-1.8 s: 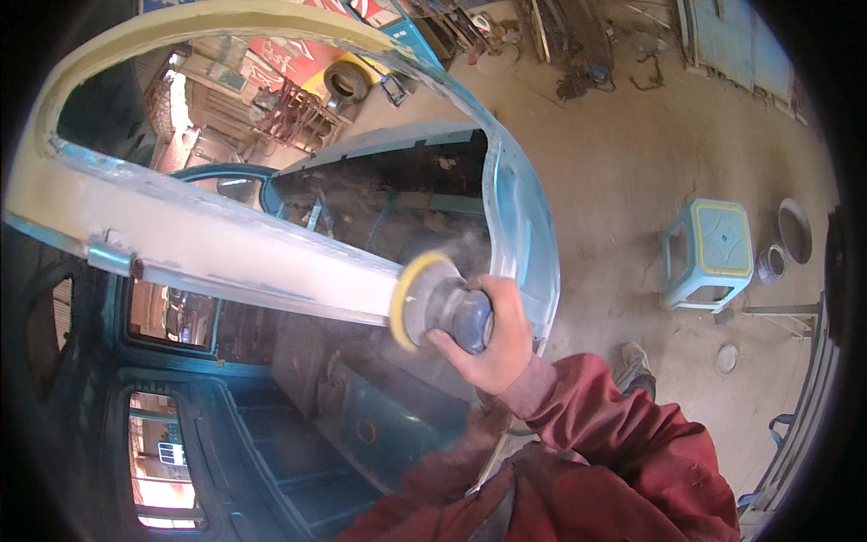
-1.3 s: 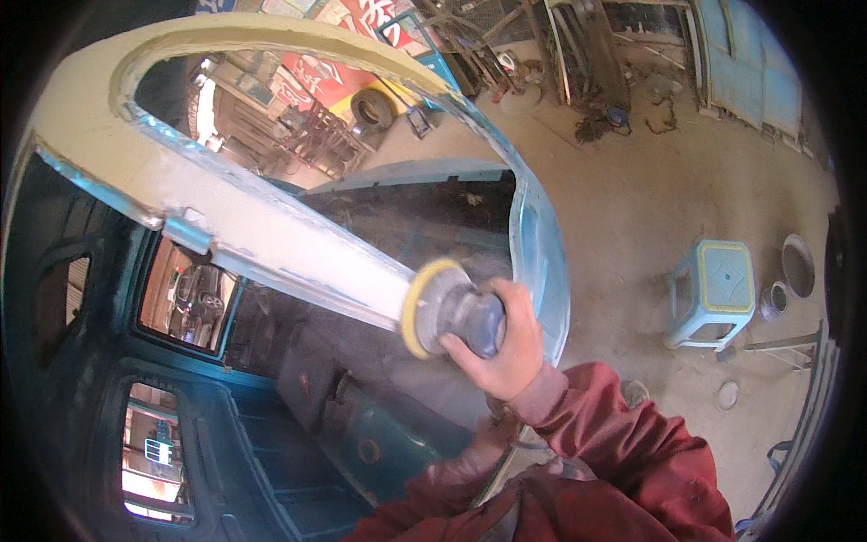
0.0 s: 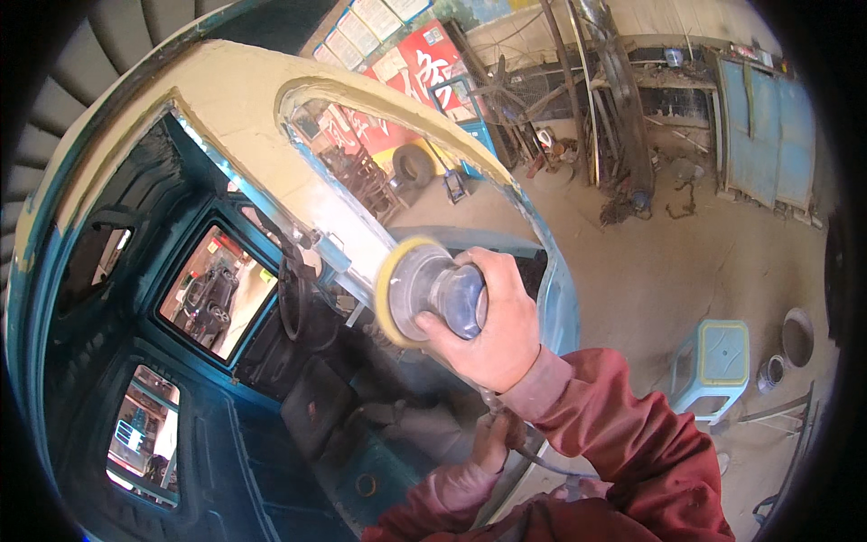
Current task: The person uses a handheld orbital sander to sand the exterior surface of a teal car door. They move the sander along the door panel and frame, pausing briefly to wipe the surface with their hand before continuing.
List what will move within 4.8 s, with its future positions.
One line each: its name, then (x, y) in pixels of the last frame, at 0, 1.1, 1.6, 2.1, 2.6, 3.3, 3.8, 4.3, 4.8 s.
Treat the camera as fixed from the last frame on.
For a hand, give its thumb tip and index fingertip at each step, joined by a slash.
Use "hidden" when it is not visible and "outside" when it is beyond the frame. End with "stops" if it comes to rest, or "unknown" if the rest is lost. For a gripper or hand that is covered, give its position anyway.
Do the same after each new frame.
orbital sander with yellow pad: (431, 294) (417, 282) (427, 278) (415, 281) (425, 294) (427, 297) (450, 313) (483, 343) (499, 367)
black air hose: (528, 455) (541, 439) (547, 440) (544, 441) (540, 447) (540, 447) (541, 458) (536, 479) (527, 497)
left hand: (498, 402)/(512, 422) (497, 385)/(516, 407) (507, 387)/(525, 409) (521, 391)/(528, 408) (521, 397)/(529, 413) (521, 409)/(525, 426) (528, 425)/(530, 436) (530, 453)/(532, 457) (522, 467)/(521, 477)
right hand: (423, 316)/(463, 248) (416, 315)/(446, 242) (430, 312)/(457, 247) (421, 319)/(449, 250) (422, 322)/(454, 251) (436, 330)/(467, 272) (453, 345)/(485, 292) (481, 369)/(513, 325) (490, 389)/(523, 352)

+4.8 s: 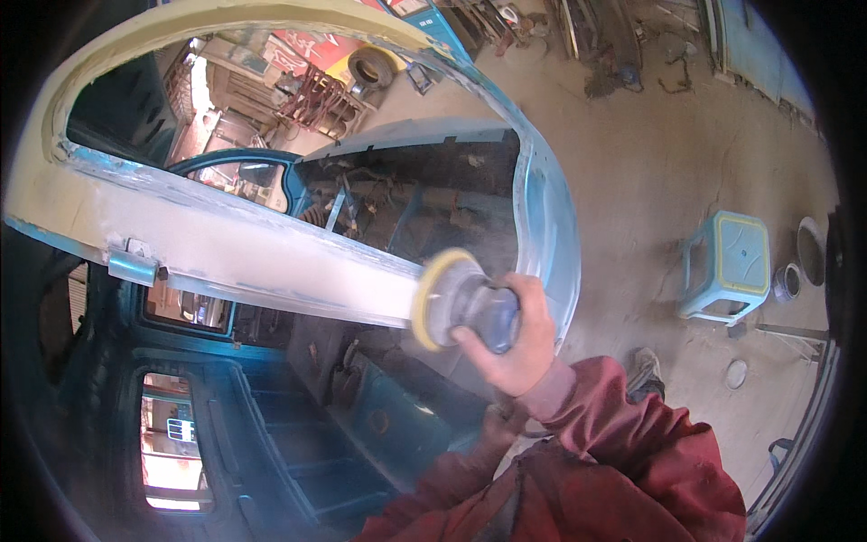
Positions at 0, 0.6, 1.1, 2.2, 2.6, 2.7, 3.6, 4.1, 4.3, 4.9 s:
orbital sander with yellow pad: (466, 305) (456, 311) (477, 316) (488, 326) (527, 327) (501, 329) (528, 327) (490, 322) (527, 329) (609, 301)
black air hose: (534, 435) (513, 440) (520, 443) (515, 444) (522, 453) (518, 449) (523, 455) (512, 447) (525, 454) (594, 417)
left hand: (525, 401)/(526, 411) (517, 407)/(517, 420) (523, 414)/(518, 426) (517, 413)/(517, 428) (520, 426)/(514, 437) (517, 419)/(514, 431) (520, 425)/(516, 435) (515, 409)/(519, 419) (523, 421)/(519, 435) (467, 369)/(423, 322)
right hand: (459, 335)/(496, 282) (453, 346)/(491, 294) (473, 345)/(510, 297) (484, 354)/(520, 316) (514, 341)/(544, 316) (493, 353)/(526, 318) (515, 343)/(546, 316) (479, 348)/(520, 307) (520, 342)/(553, 320) (609, 297)/(632, 287)

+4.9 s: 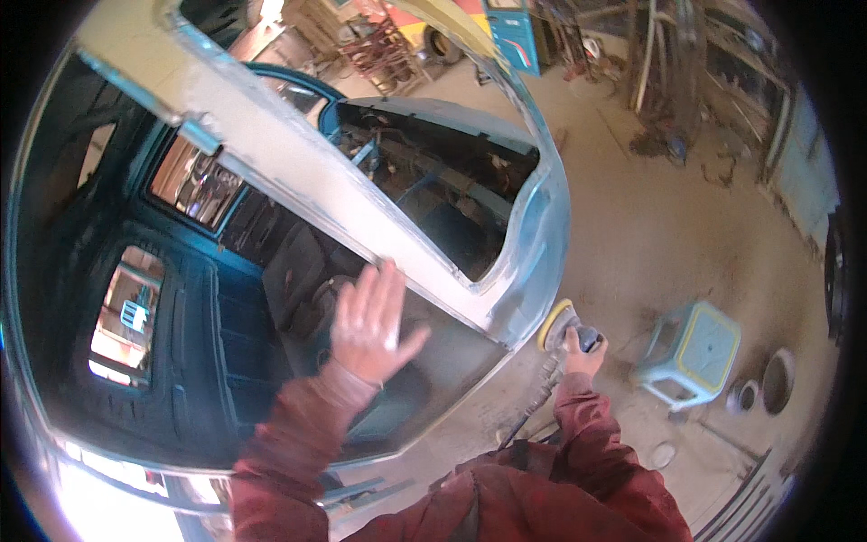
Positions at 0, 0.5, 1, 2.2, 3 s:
orbital sander with yellow pad: (568, 332) (626, 304) (658, 299) (659, 254) (682, 236)
black air hose: (516, 428) (583, 407) (616, 404) (636, 341) (675, 312)
left hand: (421, 332)/(400, 275) (413, 279)/(397, 220) (445, 309)/(456, 274) (414, 191)/(332, 191) (467, 244)/(418, 290)
right hand: (569, 328)/(593, 329) (631, 294)/(652, 296) (664, 285)/(682, 292) (659, 233)/(672, 242) (680, 218)/(682, 224)

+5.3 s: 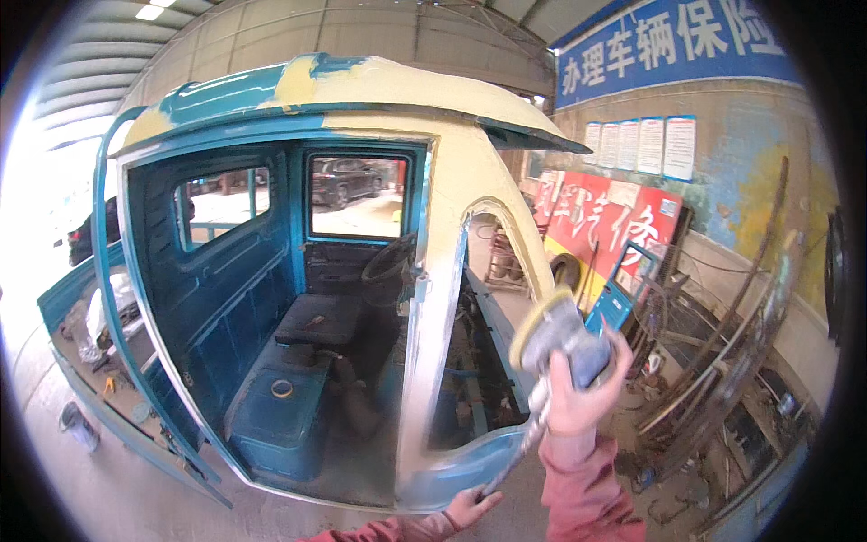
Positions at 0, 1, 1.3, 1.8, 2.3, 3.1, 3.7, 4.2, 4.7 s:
orbital sander with yellow pad: (561, 344) (491, 177) (487, 174) (478, 175) (478, 179) (474, 164) (484, 165) (487, 169) (493, 166)
black air hose: (494, 485) (454, 427) (459, 431) (464, 422) (460, 432) (455, 435) stops
left hand: (498, 501)/(492, 500) (372, 517)/(365, 520) (408, 500)/(415, 501) (467, 368)/(498, 394) (485, 342)/(494, 379) (490, 333)/(489, 374) stops
right hand: (557, 360)/(608, 334) (479, 179)/(532, 150) (472, 181)/(527, 147) (465, 182)/(517, 149) (466, 185)/(518, 150) (465, 169)/(515, 137) (472, 170)/(524, 143) (476, 170)/(529, 140) (483, 164)/(537, 138)

